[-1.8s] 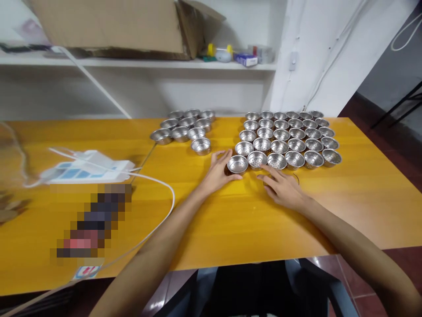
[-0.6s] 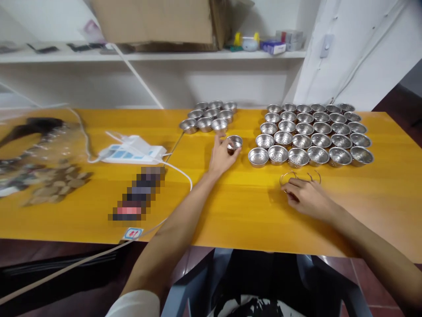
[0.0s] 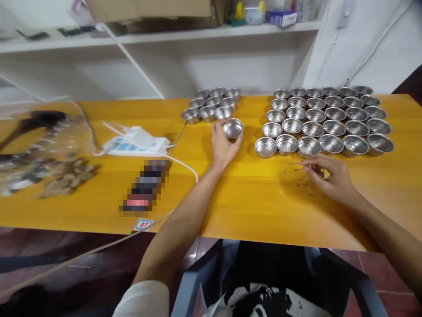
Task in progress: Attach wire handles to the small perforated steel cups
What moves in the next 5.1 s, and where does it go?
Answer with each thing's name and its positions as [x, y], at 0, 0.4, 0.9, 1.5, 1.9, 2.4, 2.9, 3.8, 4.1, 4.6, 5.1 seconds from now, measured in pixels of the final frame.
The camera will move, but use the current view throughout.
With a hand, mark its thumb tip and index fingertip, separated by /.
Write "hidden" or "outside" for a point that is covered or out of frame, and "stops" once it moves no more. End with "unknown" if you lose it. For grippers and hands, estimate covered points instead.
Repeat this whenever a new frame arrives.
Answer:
perforated steel cup: [232, 129] [278, 154] [284, 165] [281, 163] [279, 164] [279, 168] [286, 171] [291, 171] [292, 174] [288, 169] [289, 168]
curved wire handle: [298, 165] [305, 166] [304, 170] [298, 172] [299, 164] stops
left hand: [240, 136]/[229, 123] [284, 167]/[273, 144] [292, 177]/[284, 153] [288, 177]/[281, 152] [285, 181]/[277, 150] [282, 188]/[276, 153] [291, 185]/[291, 157] [293, 183]/[299, 155] [297, 188]/[302, 159] [294, 182]/[294, 156] [292, 181]/[296, 162]
right hand: [303, 169]/[297, 168] [311, 166]/[314, 165] [310, 164]/[318, 162] [299, 172]/[305, 171] [305, 168]/[305, 162] [305, 167]/[304, 164] [299, 173]/[299, 172] [305, 164]/[304, 166] [304, 166]/[304, 168] [304, 167]/[304, 170] [300, 170]/[300, 173]

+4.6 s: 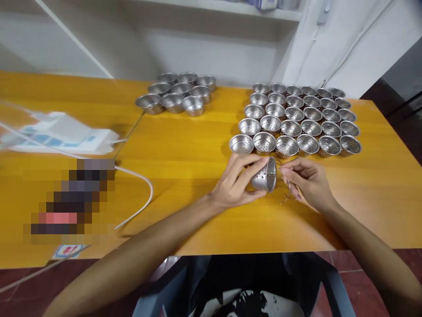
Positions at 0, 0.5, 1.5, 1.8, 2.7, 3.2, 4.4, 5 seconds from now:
perforated steel cup: [264, 175] [265, 175] [268, 183] [267, 180] [264, 178] [264, 177] [265, 182] [266, 182]
curved wire handle: [280, 167] [279, 166] [281, 169] [279, 169] [277, 170] [277, 173] [277, 178] [278, 178]
left hand: [272, 186]/[271, 160] [270, 187]/[273, 167] [272, 198]/[278, 165] [271, 197]/[278, 158] [264, 184]/[276, 171] [268, 188]/[276, 167] [272, 193]/[278, 170] [273, 192]/[277, 171]
right hand: [282, 171]/[282, 173] [278, 174]/[278, 176] [280, 171]/[278, 173] [281, 173]/[276, 172] [280, 174]/[274, 174] [285, 171]/[279, 187] [276, 179]/[292, 193] [275, 179]/[292, 193]

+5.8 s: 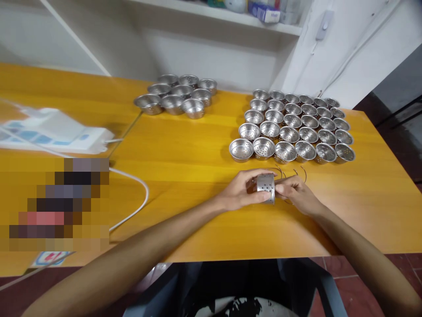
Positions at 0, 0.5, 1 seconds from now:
perforated steel cup: [266, 188] [265, 187] [274, 198]
left hand: [273, 198]/[277, 177] [272, 197]/[279, 174] [275, 214]/[284, 179]
right hand: [275, 187]/[293, 199] [276, 179]/[280, 184] [269, 186]/[279, 177]

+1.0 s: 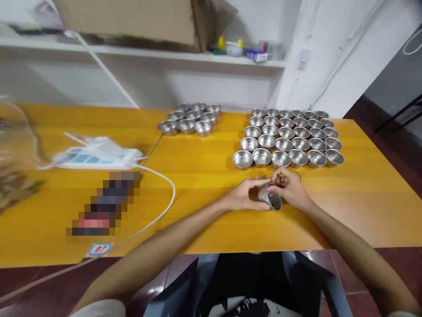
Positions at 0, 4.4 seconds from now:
perforated steel cup: [270, 197] [238, 117]
left hand: [271, 210]/[279, 181] outside
right hand: [265, 187]/[275, 180] outside

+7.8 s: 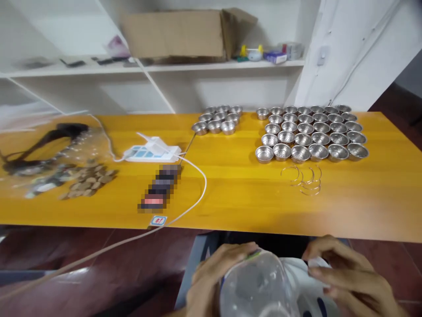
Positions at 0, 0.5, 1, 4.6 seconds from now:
clear plastic drink bottle: [256, 289] [269, 276] [275, 291] hidden
white bottle cap: [318, 266] [289, 283] hidden hidden
left hand: [241, 303]/[241, 254] [266, 293]/[272, 251] outside/[279, 281] [228, 132]/[227, 129]
right hand: [324, 297]/[306, 276] [290, 291]/[288, 289] outside [320, 199]/[305, 200]

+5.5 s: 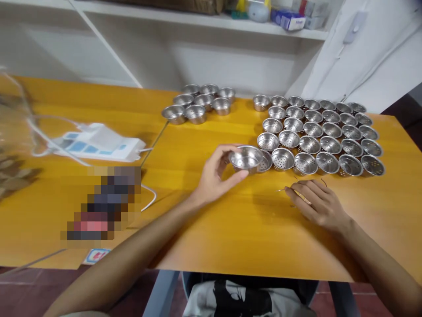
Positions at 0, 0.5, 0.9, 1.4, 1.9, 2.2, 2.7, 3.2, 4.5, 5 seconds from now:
perforated steel cup: [245, 160] [264, 191] [269, 197] [271, 206] stops
curved wire handle: [290, 189] [296, 193] [290, 194] [284, 193] [285, 192] [284, 192] [283, 194] [280, 200] [281, 194] [280, 195]
left hand: [248, 173]/[239, 155] [260, 208]/[265, 168] [263, 216]/[270, 172] [272, 226]/[281, 182] [272, 226]/[283, 185] [272, 224]/[282, 186] [273, 228]/[285, 191] [273, 228]/[279, 191] [271, 202]/[278, 197] [274, 198]/[277, 197]
right hand: [294, 196]/[284, 197] [297, 190]/[294, 188] [289, 194]/[283, 192] [284, 194]/[279, 194] [286, 193]/[280, 194] [287, 193]/[280, 194] [284, 193]/[280, 195] [282, 202]/[276, 198] [283, 197]/[284, 214] [280, 198]/[284, 211]

